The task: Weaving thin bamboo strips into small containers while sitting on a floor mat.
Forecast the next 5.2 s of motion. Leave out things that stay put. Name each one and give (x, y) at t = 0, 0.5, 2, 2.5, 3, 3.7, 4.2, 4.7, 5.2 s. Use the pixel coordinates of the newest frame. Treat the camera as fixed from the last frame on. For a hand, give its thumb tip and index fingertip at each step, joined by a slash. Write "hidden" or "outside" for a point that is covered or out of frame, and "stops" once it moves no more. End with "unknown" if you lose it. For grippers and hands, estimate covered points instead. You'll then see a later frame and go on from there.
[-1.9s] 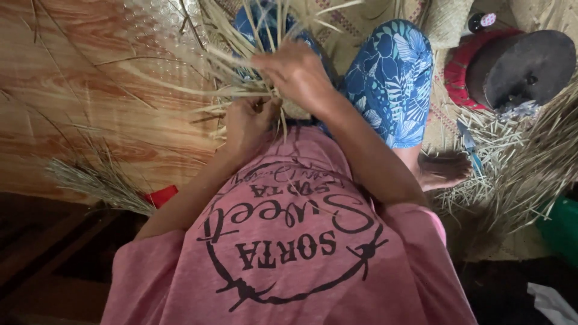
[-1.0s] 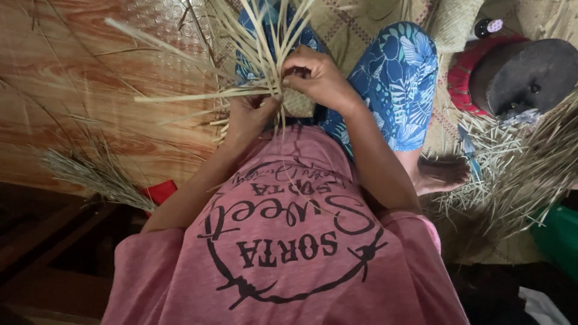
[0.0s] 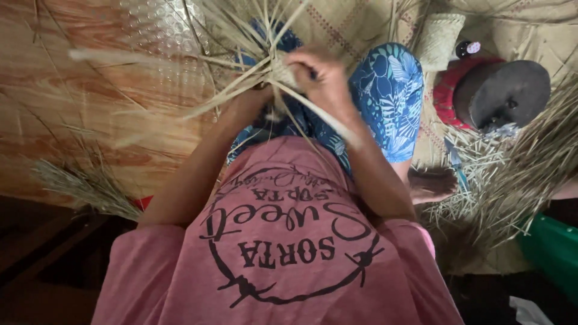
partly woven bamboo container with loose strips: (284, 72) (277, 76) (278, 86) (278, 87) (276, 90) (275, 97) (279, 96) (280, 95) (288, 95)
left hand: (274, 87)/(274, 86) (262, 79)/(263, 99) (265, 93)/(263, 93) (264, 98)/(264, 98) (272, 96)/(282, 60) (262, 100)/(264, 88) (271, 94)/(274, 95) (266, 101)/(275, 96) (277, 101)/(279, 96)
right hand: (295, 66)/(286, 64) (280, 76)/(277, 67) (282, 92)/(278, 83) (270, 97)/(269, 92) (273, 87)/(270, 78) (274, 89)/(273, 82) (273, 90)/(275, 82) (276, 98)/(283, 112) (271, 79)/(269, 76)

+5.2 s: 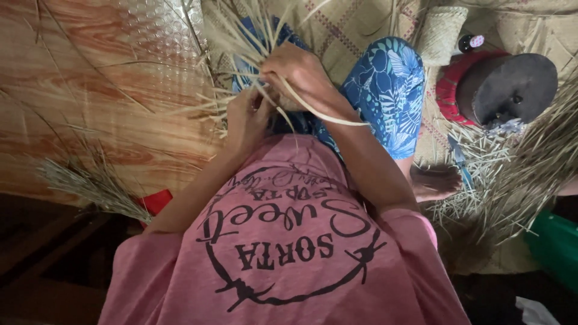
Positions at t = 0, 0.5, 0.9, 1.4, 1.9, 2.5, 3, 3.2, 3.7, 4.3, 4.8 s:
partly woven bamboo container with loose strips: (284, 94) (282, 91) (281, 93) (282, 84) (285, 95) (285, 95) (282, 93) (278, 77) (280, 73) (268, 81) (275, 81)
left hand: (274, 100)/(275, 95) (265, 94)/(266, 88) (272, 100)/(274, 104) (264, 92)/(271, 103) (273, 98)/(278, 102) (269, 95)/(269, 93) (272, 93)/(277, 105) (257, 85)/(261, 99) (266, 89)/(261, 92) (261, 88)/(258, 82) (261, 87)/(232, 64)
right hand: (267, 78)/(265, 75) (269, 84)/(266, 76) (263, 78)/(256, 69) (279, 119)/(269, 104) (239, 41)/(226, 36) (276, 85)/(266, 76) (261, 68)/(260, 60) (269, 112)/(268, 109) (287, 98)/(281, 95) (269, 80)/(257, 68) (210, 141)/(207, 144)

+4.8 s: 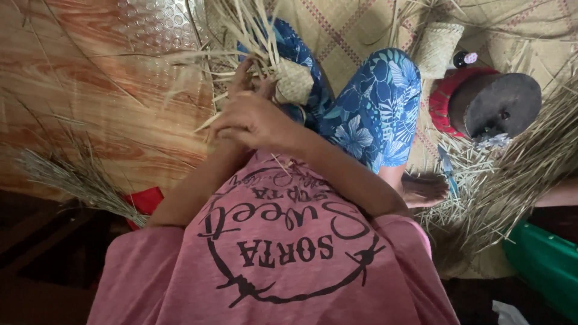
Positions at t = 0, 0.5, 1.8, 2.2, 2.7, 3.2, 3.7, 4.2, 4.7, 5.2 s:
partly woven bamboo container with loose strips: (288, 80) (285, 84) (283, 85) (282, 91) (286, 94) (289, 87) (297, 90) (300, 86) (299, 86) (294, 56)
left hand: (271, 85)/(244, 59) (251, 105)/(251, 95) (267, 91)/(267, 99) (267, 90)/(271, 89) (271, 95)/(278, 93) (272, 92)/(280, 93) (274, 89)/(277, 86) (279, 87)/(283, 84) (283, 80)/(285, 80) (277, 61)/(277, 58)
right hand: (220, 134)/(216, 137) (298, 76)/(284, 65) (283, 89)/(274, 86) (280, 82)/(275, 72) (276, 84)/(276, 76) (279, 97)/(273, 90) (291, 70)/(286, 66) (295, 87)/(291, 78) (290, 65)/(285, 55) (295, 84)/(293, 74)

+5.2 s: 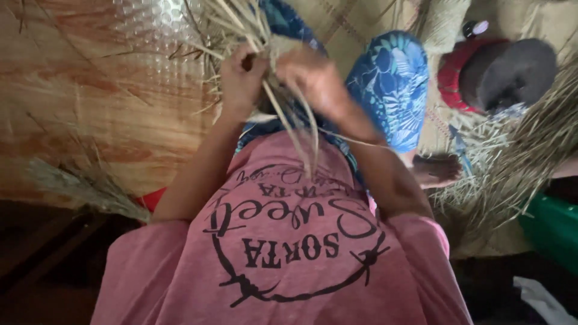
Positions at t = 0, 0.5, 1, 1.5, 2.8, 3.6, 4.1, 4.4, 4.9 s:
partly woven bamboo container with loose strips: (282, 54) (261, 28) (276, 66) (271, 75) (267, 78) (277, 77) (293, 77) (286, 80) (280, 89)
left hand: (265, 60)/(265, 58) (241, 34)/(237, 46) (257, 67)/(258, 74) (268, 83)/(270, 75) (265, 79)/(243, 55) (276, 77)/(242, 44) (280, 84)/(230, 43) (260, 75)/(237, 47) (263, 111)/(244, 109)
right hand: (285, 81)/(282, 72) (239, 97)/(263, 46) (336, 70)/(332, 46) (282, 71)/(272, 61) (270, 76)/(265, 67) (273, 75)/(275, 73) (210, 152)/(203, 146) (328, 55)/(340, 27) (288, 80)/(278, 73)

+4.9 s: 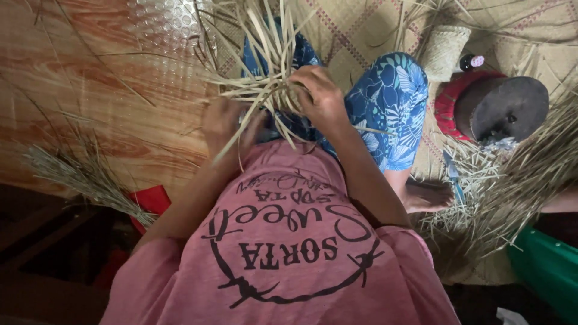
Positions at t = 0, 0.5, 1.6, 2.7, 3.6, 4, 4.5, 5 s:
partly woven bamboo container with loose strips: (289, 92) (288, 92) (287, 96) (296, 98) (296, 97) (301, 85) (300, 96) (299, 97)
left hand: (269, 112)/(250, 109) (239, 111)/(228, 93) (268, 100)/(270, 106) (277, 96)/(277, 97) (286, 103)/(291, 103) (279, 94)/(283, 96) (282, 92)/(285, 91) (284, 96)/(286, 93)
right hand: (297, 83)/(288, 76) (294, 80)/(280, 80) (291, 99)/(289, 73) (287, 87)/(283, 85) (284, 89)/(279, 88) (285, 106)/(279, 99) (291, 76)/(290, 69) (284, 83)/(283, 78)

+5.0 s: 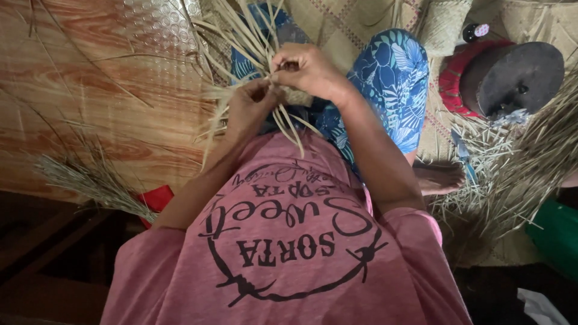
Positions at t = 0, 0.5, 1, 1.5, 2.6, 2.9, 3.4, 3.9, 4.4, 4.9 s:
partly woven bamboo container with loose strips: (291, 92) (289, 92) (289, 91) (287, 91) (279, 65) (266, 70) (270, 72) (282, 68) (273, 74) (272, 75)
left hand: (276, 92)/(278, 89) (272, 87)/(275, 105) (274, 90)/(276, 102) (271, 88)/(273, 85) (263, 75)/(263, 85) (260, 75)/(261, 68) (258, 75)/(249, 73) (259, 75)/(251, 65) (249, 96)/(247, 90) (253, 78)/(254, 88)
right hand: (274, 78)/(272, 73) (280, 81)/(276, 78) (264, 68)/(252, 60) (275, 76)/(273, 71) (279, 99)/(284, 99) (269, 67)/(257, 53) (261, 68)/(259, 61) (244, 87)/(242, 89) (293, 87)/(275, 63) (286, 91)/(266, 64)

